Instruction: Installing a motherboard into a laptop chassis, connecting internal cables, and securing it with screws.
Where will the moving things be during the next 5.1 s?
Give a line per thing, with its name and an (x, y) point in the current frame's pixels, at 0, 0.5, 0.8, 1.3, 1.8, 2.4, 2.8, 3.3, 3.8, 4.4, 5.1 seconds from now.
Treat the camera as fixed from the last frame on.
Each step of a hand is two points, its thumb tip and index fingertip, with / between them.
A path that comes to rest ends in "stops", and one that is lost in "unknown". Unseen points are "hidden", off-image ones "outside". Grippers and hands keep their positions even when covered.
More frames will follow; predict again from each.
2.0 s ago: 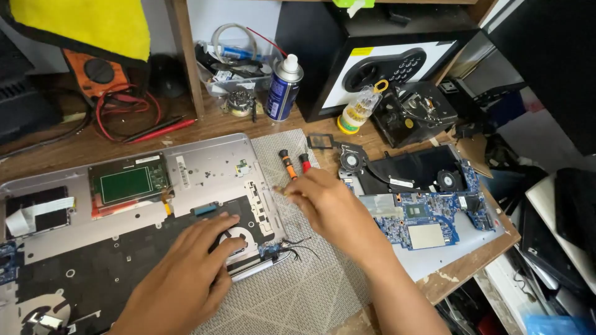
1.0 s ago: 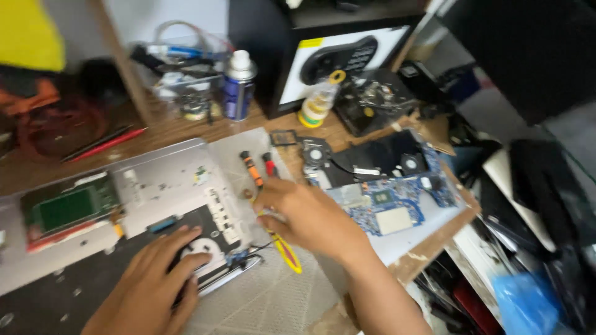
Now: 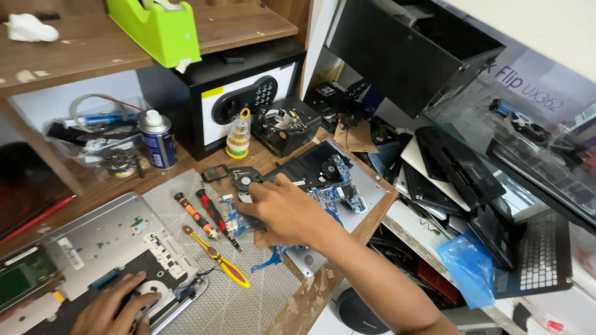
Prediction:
blue laptop motherboard: (309, 203) (167, 256) (25, 333) outside outside outside outside outside outside outside outside
left hand: (142, 316)/(159, 295) outside/(99, 310) outside outside outside outside outside outside outside outside outside
right hand: (257, 248)/(247, 211) outside/(53, 314) outside outside (151, 221)/(144, 199) (164, 232)/(161, 217) (161, 229)/(161, 214) (172, 240)/(171, 227) (175, 261)/(176, 245) (173, 258)/(174, 243) outside

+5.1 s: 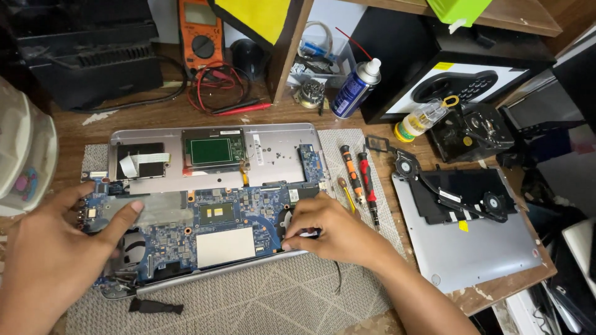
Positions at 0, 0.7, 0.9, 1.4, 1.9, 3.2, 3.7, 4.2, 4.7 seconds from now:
small white ribbon cable: (296, 239) (290, 241) (288, 242) (287, 241) (284, 240) (286, 242) (288, 245) (289, 249) (284, 246)
right hand: (283, 252)/(284, 245) (292, 248)/(283, 248) (296, 246)/(281, 250) (293, 246)/(280, 248) (291, 246)/(275, 234) (301, 240)/(286, 239) (292, 245)/(290, 242) stops

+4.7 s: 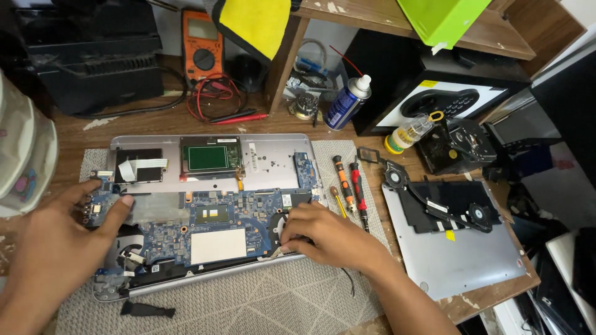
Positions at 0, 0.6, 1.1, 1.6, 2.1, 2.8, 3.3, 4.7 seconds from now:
small white ribbon cable: (277, 251) (279, 253) (280, 249) (287, 245) (283, 241) (295, 240) (293, 240) (285, 245)
left hand: (128, 198)/(96, 186) (121, 201)/(96, 196) (234, 259)/(229, 241) (283, 256)/(284, 245) (280, 247)/(276, 245) (283, 254)/(283, 244) (281, 250)/(275, 244) (276, 257)/(281, 252)
right hand: (283, 250)/(285, 248) (286, 250)/(285, 248) (293, 246)/(292, 248) (294, 247)/(292, 248) (291, 247)/(286, 243) (302, 232)/(296, 231) (299, 237)/(296, 235) (287, 246)/(287, 243)

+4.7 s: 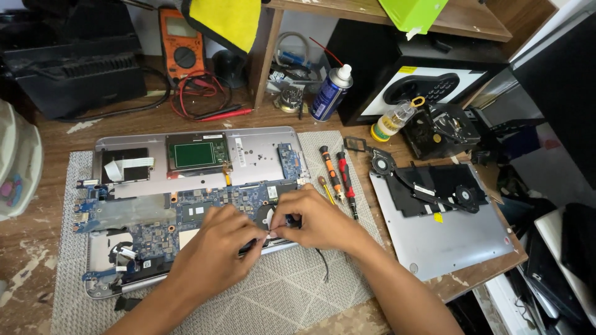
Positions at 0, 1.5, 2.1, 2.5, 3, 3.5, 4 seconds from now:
right hand: (273, 235)/(272, 233) (280, 218)/(289, 220) (275, 234)/(282, 235) (277, 236)/(284, 234) (281, 233)/(295, 227) (277, 234)/(290, 228) (285, 228)/(297, 221)

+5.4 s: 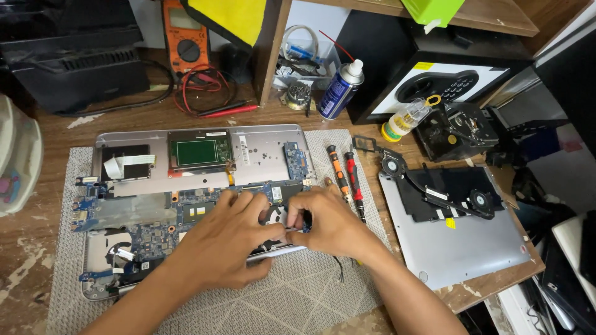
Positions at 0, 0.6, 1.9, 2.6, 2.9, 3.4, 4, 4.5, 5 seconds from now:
small white ribbon cable: (289, 231) (279, 236) (267, 238) (266, 237) (266, 237) (266, 237) (275, 237) stops
left hand: (270, 264)/(271, 239) (263, 262)/(272, 240) (255, 247)/(262, 238) (249, 239)/(257, 225) (250, 237)/(259, 223) (248, 237)/(260, 224) (272, 259)/(268, 241) (251, 246)/(267, 240) (244, 250)/(269, 239)
right hand: (286, 240)/(293, 232) (279, 242)/(279, 236) (273, 241)/(279, 237) (274, 240)/(280, 237) (274, 240)/(280, 237) (273, 241)/(280, 236) (277, 237)/(281, 236) stops

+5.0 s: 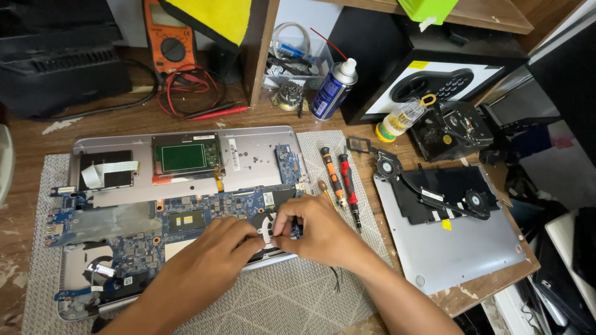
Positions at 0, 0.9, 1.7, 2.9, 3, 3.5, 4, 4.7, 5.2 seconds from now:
small white ribbon cable: (269, 244) (285, 244) (282, 242) (285, 239) (285, 238) (284, 240) (285, 241) (281, 242) (276, 242)
piece of masking tape: hidden hidden outside outside outside outside (305, 206) (284, 240) (278, 242)
left hand: (235, 260)/(261, 247) (274, 272)/(263, 255) (273, 266)/(262, 252) (277, 265)/(264, 249) (273, 266)/(264, 248) stops
right hand: (274, 245)/(276, 241) (321, 177)/(329, 183) outside outside outside outside (314, 213)/(308, 216) (285, 240)/(290, 222) (281, 242)/(283, 226)

